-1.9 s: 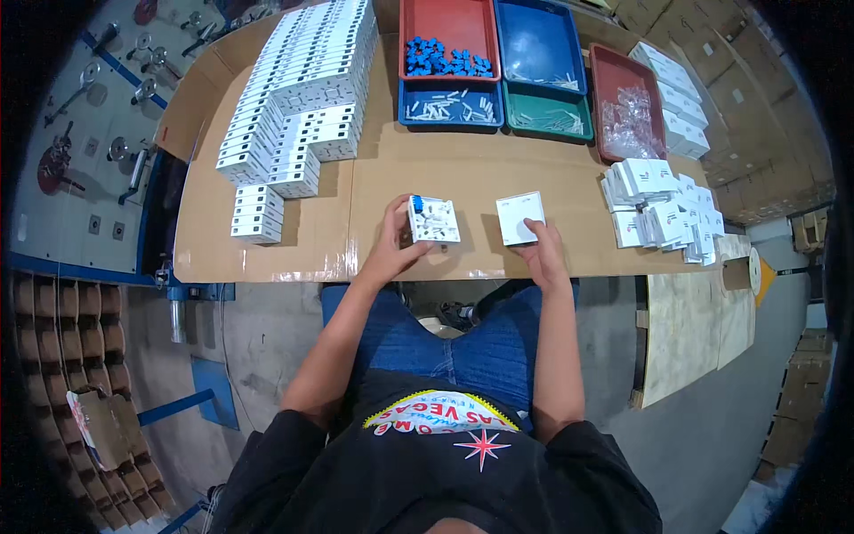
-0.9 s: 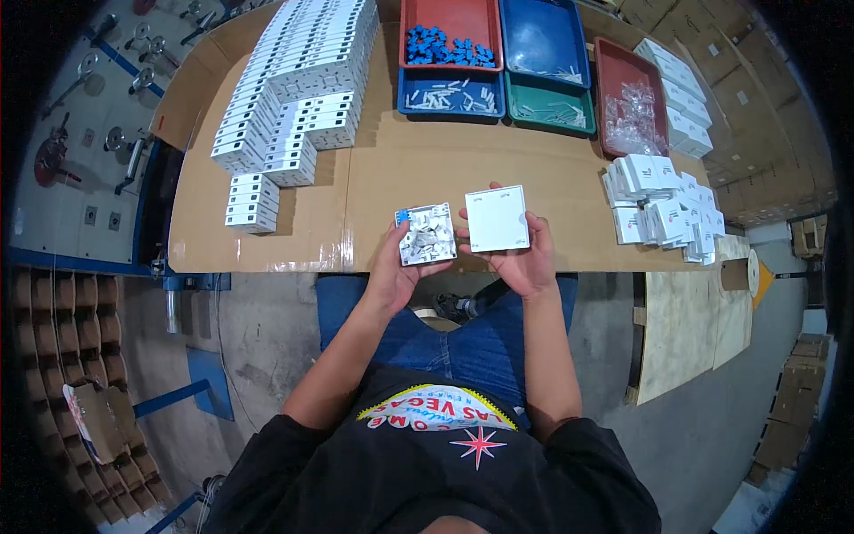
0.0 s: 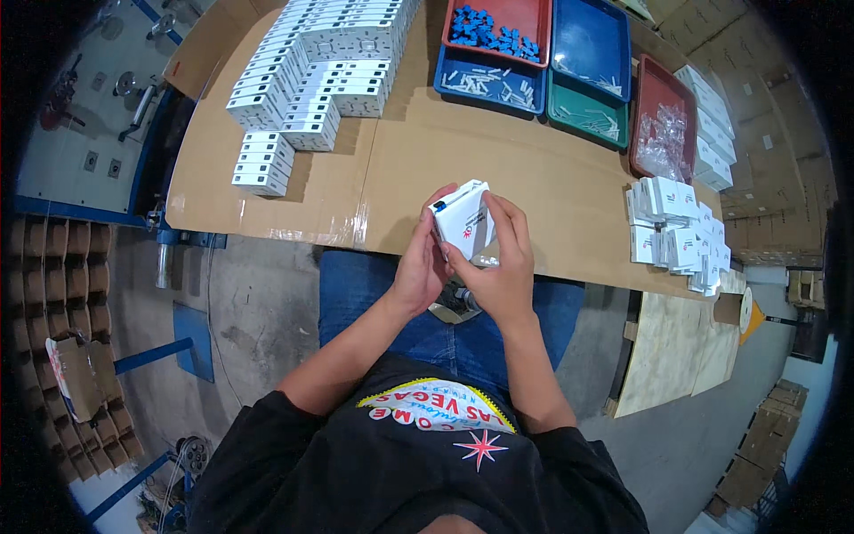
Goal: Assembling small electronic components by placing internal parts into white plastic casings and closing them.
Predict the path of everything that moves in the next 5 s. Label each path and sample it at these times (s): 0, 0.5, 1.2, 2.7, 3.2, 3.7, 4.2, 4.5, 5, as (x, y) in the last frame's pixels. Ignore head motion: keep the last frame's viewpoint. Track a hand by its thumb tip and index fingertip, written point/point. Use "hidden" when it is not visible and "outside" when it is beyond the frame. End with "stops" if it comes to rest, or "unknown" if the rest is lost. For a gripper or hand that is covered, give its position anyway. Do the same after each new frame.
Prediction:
white casing base with blue connector: (454, 214) (453, 212) (450, 212) (455, 210) (448, 212) (436, 214) (435, 217) (438, 210) (460, 236)
white casing lid with logo: (464, 222) (464, 220) (457, 218) (444, 213) (437, 217) (426, 222) (428, 225) (431, 222) (455, 247)
right hand: (451, 248)/(488, 196) (449, 246)/(485, 195) (454, 248)/(482, 193) (462, 243)/(467, 244) (458, 247)/(469, 247) (446, 247)/(463, 228) (448, 248)/(464, 226) (464, 246)/(475, 222) (476, 264)/(483, 229)

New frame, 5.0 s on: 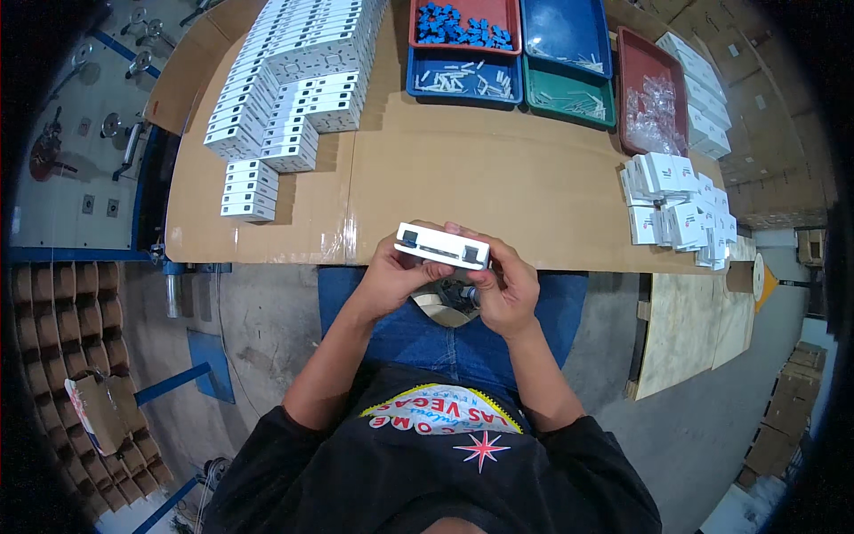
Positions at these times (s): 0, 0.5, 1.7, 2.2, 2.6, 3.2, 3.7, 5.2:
white casing base with blue connector: (443, 243) (452, 256) (454, 269) (459, 232) (446, 238) (466, 252) (467, 279) (422, 284)
white casing lid with logo: (439, 255) (450, 269) (450, 285) (477, 242) (464, 250) (464, 268) (465, 294) (420, 296)
left hand: (448, 271)/(446, 236) (420, 287)/(430, 232) (386, 282)/(423, 240) (470, 272)/(448, 218) (445, 267)/(434, 227) (441, 272)/(434, 238) (430, 300)/(447, 263) (344, 242)/(394, 273)
right hand: (460, 271)/(465, 234) (479, 275)/(472, 242) (464, 294)/(475, 261) (513, 219)/(474, 224) (503, 233)/(473, 235) (483, 276)/(480, 242) (461, 319)/(475, 263) (411, 323)/(427, 275)

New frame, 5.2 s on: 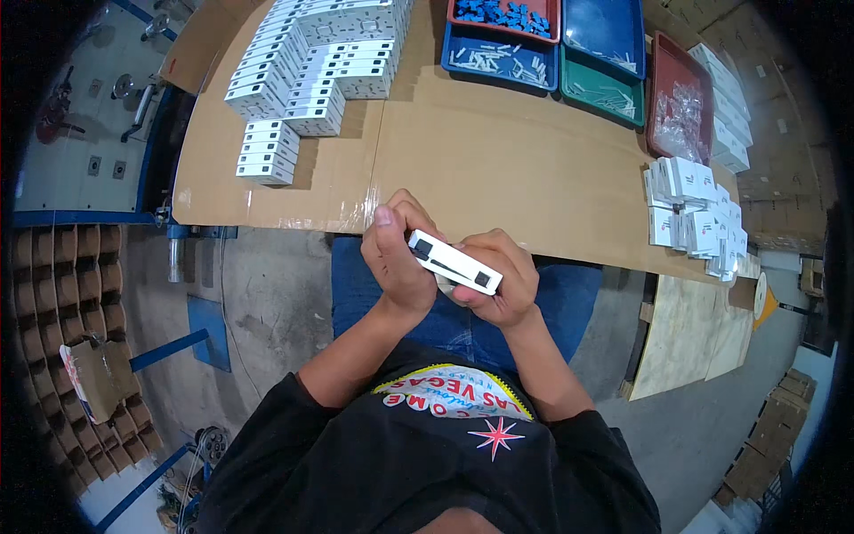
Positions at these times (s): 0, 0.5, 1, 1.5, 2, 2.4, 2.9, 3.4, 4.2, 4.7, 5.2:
white casing base with blue connector: (455, 259) (453, 263) (449, 260) (452, 264) (452, 265) (445, 258) (439, 238) (484, 219) (472, 222) (479, 221) (457, 233)
white casing lid with logo: (451, 271) (448, 275) (444, 271) (448, 275) (448, 276) (441, 269) (433, 249) (482, 225) (472, 221) (479, 221) (452, 247)
left hand: (378, 207)/(425, 245) (372, 207)/(426, 245) (374, 207)/(423, 242) (376, 208)/(424, 244) (375, 207)/(424, 244) (373, 196)/(418, 239) (379, 181)/(415, 223) (466, 209)/(481, 201) (447, 194)/(465, 197) (450, 194)/(469, 197) (388, 177)/(427, 205)
right hand: (439, 298)/(459, 250) (438, 302)/(456, 250) (436, 298)/(455, 250) (435, 300)/(457, 250) (435, 301)/(459, 252) (429, 291)/(453, 251) (431, 265)/(452, 238) (525, 203)/(490, 195) (515, 198)/(497, 215) (488, 218)/(475, 213) (453, 265)/(474, 246)

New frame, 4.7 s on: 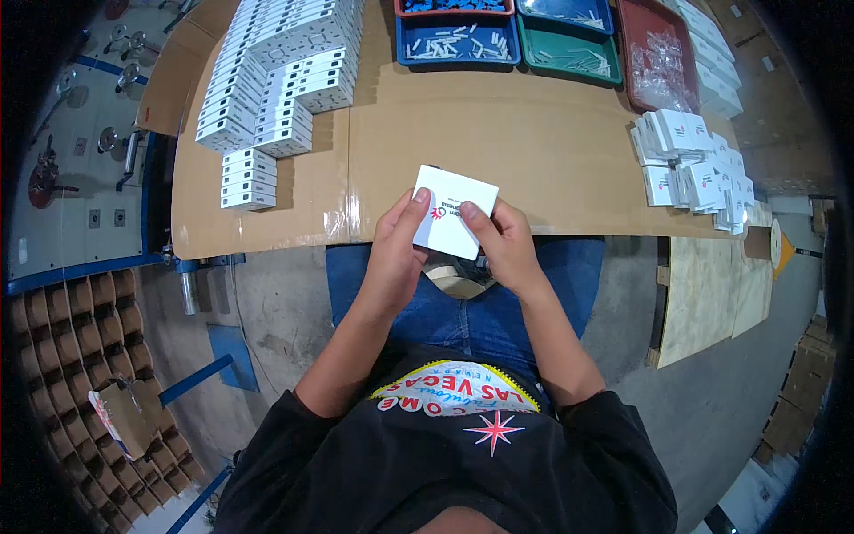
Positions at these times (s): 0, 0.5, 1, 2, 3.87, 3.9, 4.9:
white casing base with blue connector: (454, 212) (428, 230) (419, 244) (411, 249) (405, 250) (403, 250) (451, 197)
white casing lid with logo: (454, 212) (425, 245) (417, 258) (408, 261) (400, 260) (400, 261) (455, 199)
left hand: (416, 191)/(440, 189) (346, 187)/(395, 206) (331, 215)/(378, 226) (318, 209)/(377, 225) (318, 202)/(368, 227) (318, 202)/(368, 227) (437, 201)/(437, 177)
right hand: (461, 208)/(450, 204) (431, 262)/(450, 239) (419, 274)/(437, 246) (407, 284)/(418, 238) (396, 284)/(406, 239) (396, 284)/(406, 239) (486, 177)/(473, 172)

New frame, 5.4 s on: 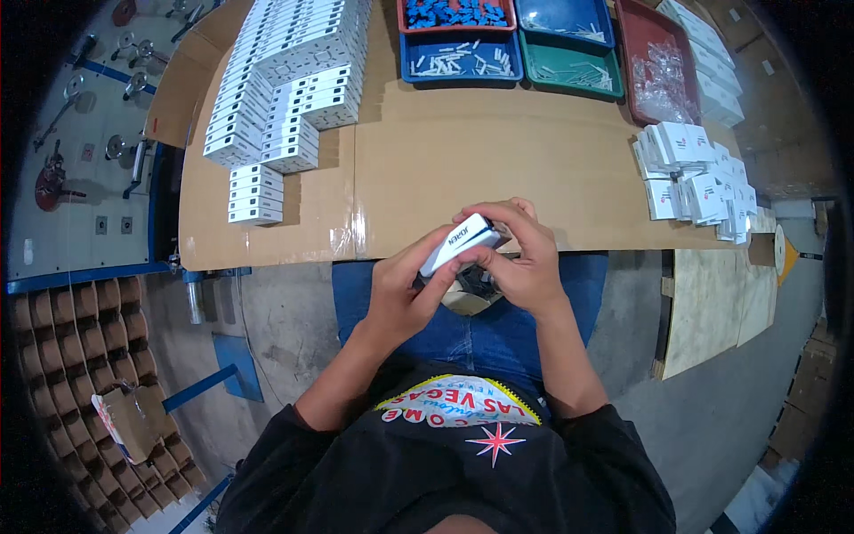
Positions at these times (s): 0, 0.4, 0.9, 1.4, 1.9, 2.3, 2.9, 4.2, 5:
white casing base with blue connector: (456, 243) (477, 260) (449, 231) (448, 218) (465, 219) (460, 205) (297, 222) (255, 222) (255, 222)
white casing lid with logo: (468, 255) (485, 270) (446, 249) (445, 236) (457, 217) (376, 221) (298, 229) (256, 228) (256, 228)
left hand: (454, 263)/(450, 226) (468, 288)/(472, 250) (415, 256)/(409, 219) (424, 232)/(423, 209) (439, 251)/(456, 212) (387, 242)/(404, 234) (348, 250)/(361, 240) (318, 279)/(321, 270) (362, 260)/(360, 244)
right hand: (463, 251)/(471, 209) (522, 222)/(509, 226) (532, 215)/(519, 229) (462, 242)/(462, 215) (448, 234)/(476, 185) (482, 207)/(474, 202) (334, 223)/(335, 205) (290, 221)/(302, 206) (575, 195)/(565, 211)

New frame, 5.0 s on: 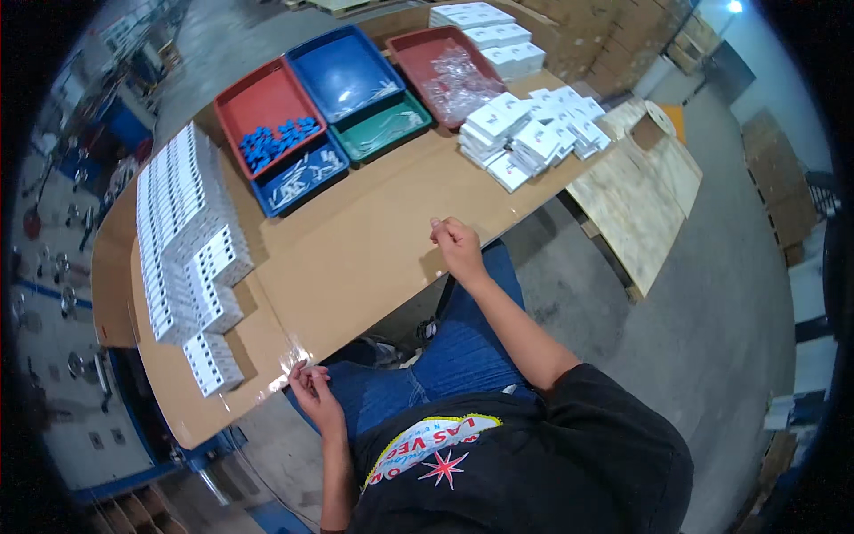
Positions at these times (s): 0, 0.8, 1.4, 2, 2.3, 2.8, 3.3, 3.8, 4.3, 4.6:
white plastic casing with logo: (508, 171) (498, 189) (477, 202) (379, 281) (353, 300) (357, 296) (353, 320) (347, 305) (350, 310) (349, 312)
left hand: (311, 371)/(303, 361) (349, 354)/(324, 326) (344, 344)/(323, 322) (349, 279)/(383, 260) (322, 307)/(356, 270) (341, 304)/(355, 280) (321, 312)/(355, 286) (361, 324)/(338, 290) (357, 327)/(356, 301) (355, 331)/(363, 305)
right hand: (430, 224)/(433, 240) (482, 214)/(501, 187) (463, 225)/(486, 188) (399, 315)/(374, 261) (390, 333)/(348, 291) (372, 325)/(355, 284) (363, 331)/(347, 285) (367, 326)/(350, 289) (369, 325)/(354, 299) (366, 326)/(355, 301)

